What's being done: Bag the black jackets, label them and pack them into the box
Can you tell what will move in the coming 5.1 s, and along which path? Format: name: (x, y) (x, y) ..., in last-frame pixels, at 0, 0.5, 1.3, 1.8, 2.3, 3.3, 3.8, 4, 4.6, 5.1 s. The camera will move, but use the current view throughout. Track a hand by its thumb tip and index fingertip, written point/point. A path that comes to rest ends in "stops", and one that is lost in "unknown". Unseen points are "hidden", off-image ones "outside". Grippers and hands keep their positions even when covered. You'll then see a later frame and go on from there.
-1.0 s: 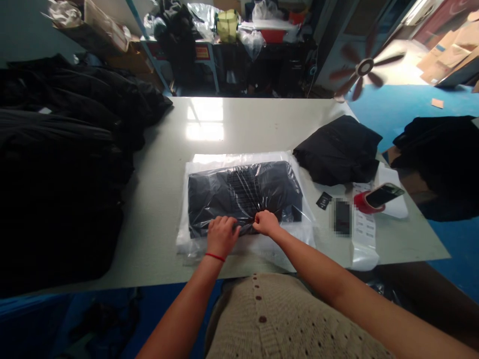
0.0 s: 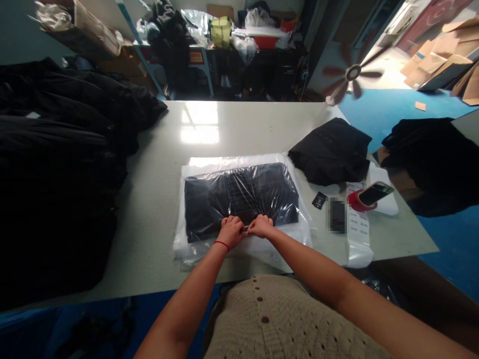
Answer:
right hand: (245, 234)/(248, 231) (247, 232)/(248, 232) (246, 232)/(248, 233) (246, 233)/(248, 234) (251, 243)/(251, 243) (273, 250)/(273, 236) (272, 233)/(273, 232) (272, 235)/(271, 229) (270, 226)/(272, 227) (269, 223)/(271, 225)

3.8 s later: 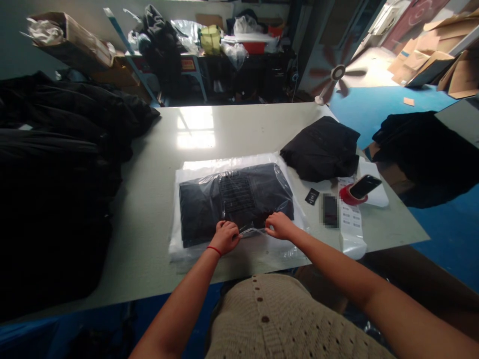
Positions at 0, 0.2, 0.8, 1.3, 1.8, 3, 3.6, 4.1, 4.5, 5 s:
left hand: (241, 236)/(238, 238) (240, 235)/(237, 238) (241, 234)/(237, 238) (242, 228)/(237, 233) (238, 230)/(236, 233) (239, 228)/(235, 230) (237, 227)/(236, 224) (233, 238)/(237, 231) (188, 241)/(181, 244) (189, 257)/(180, 260)
right hand: (266, 231)/(267, 230) (266, 233)/(265, 228) (264, 225)/(266, 226) (263, 222)/(265, 224) (263, 223)/(266, 224) (264, 222)/(270, 223) (274, 218)/(279, 219) (280, 213)/(279, 209) (236, 237)/(230, 229) (225, 257)/(225, 257)

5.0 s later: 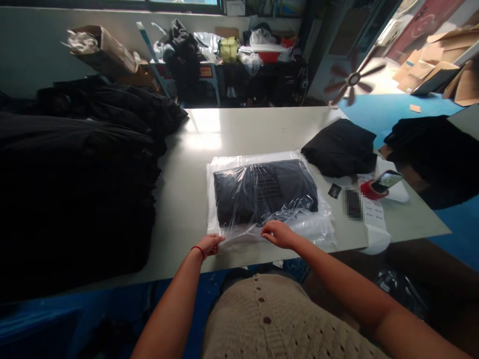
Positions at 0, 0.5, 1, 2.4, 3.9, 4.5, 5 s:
thin adhesive backing strip: (245, 232) (249, 231) (254, 231) (255, 235) hidden (247, 249) (251, 250)
left hand: (226, 238)/(217, 241) (222, 240)/(216, 242) (228, 246)/(224, 232) (224, 231)/(230, 227) (221, 228)/(217, 234) (217, 226)/(212, 229) (215, 226)/(210, 229)
right hand: (263, 236)/(262, 238) (288, 269)/(290, 265) (262, 219)/(255, 217) (251, 231)/(252, 227) (249, 219)/(255, 214) (242, 211)/(246, 195) (242, 211)/(247, 196)

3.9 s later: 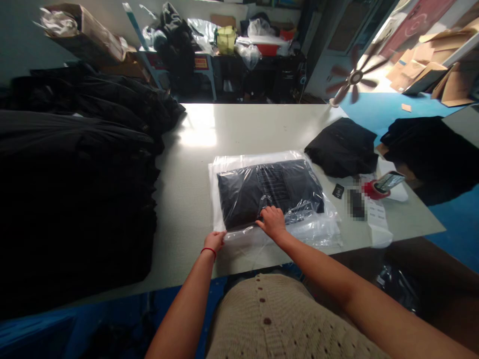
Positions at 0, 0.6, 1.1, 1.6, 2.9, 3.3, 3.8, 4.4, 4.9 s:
thin adhesive backing strip: hidden (255, 252) (258, 253) hidden (313, 210) (315, 233) (291, 268) hidden hidden
right hand: (257, 221)/(262, 216) (249, 213)/(252, 196) (248, 212)/(252, 197) (287, 210)/(284, 203) (308, 233)/(305, 210) (317, 236)/(313, 238) (318, 276)/(319, 285) (338, 239)/(336, 229) (327, 216)/(325, 213)

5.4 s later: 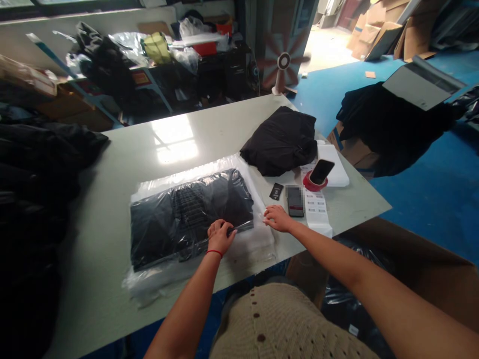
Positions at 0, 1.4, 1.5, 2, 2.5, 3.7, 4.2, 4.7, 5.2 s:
black jacket in clear plastic bag: (192, 218) (192, 217) (192, 214) (167, 170) (209, 217) stops
left hand: (234, 232)/(232, 229) (233, 224)/(229, 206) (223, 213)/(225, 202) (127, 183)/(150, 174) (153, 246)/(148, 240) (199, 209)/(191, 198) stops
right hand: (263, 222)/(266, 225) (241, 203)/(246, 206) (242, 193)/(241, 199) (234, 204)/(222, 218) (250, 205)/(267, 200) unknown

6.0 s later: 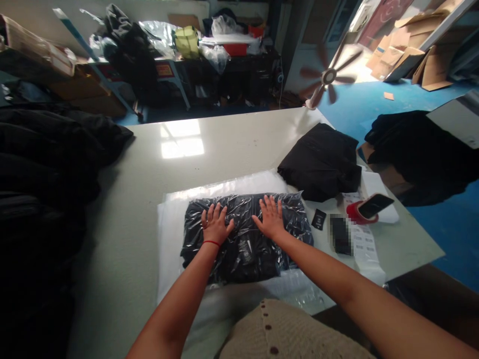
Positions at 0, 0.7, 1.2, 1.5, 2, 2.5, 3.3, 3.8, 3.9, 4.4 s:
black jacket in clear plastic bag: (246, 238) (246, 238) (246, 238) (245, 238) (242, 240) (252, 241) (258, 229) stops
left hand: (232, 221)/(226, 209) (232, 222)/(225, 207) (226, 239)/(216, 223) (228, 239)/(217, 222) (227, 234)/(216, 220) (266, 222)/(260, 211) (351, 232)/(346, 224) (353, 227)/(349, 225) (353, 227)/(349, 226) (357, 226)/(350, 227)
right hand: (254, 218)/(260, 202) (245, 224)/(245, 208) (280, 233)/(289, 219) (279, 233)/(288, 218) (275, 231)/(286, 216) (336, 228)/(332, 223) (370, 239)/(370, 230) (373, 236)/(371, 232) (373, 236)/(370, 234) (371, 238)/(368, 235)

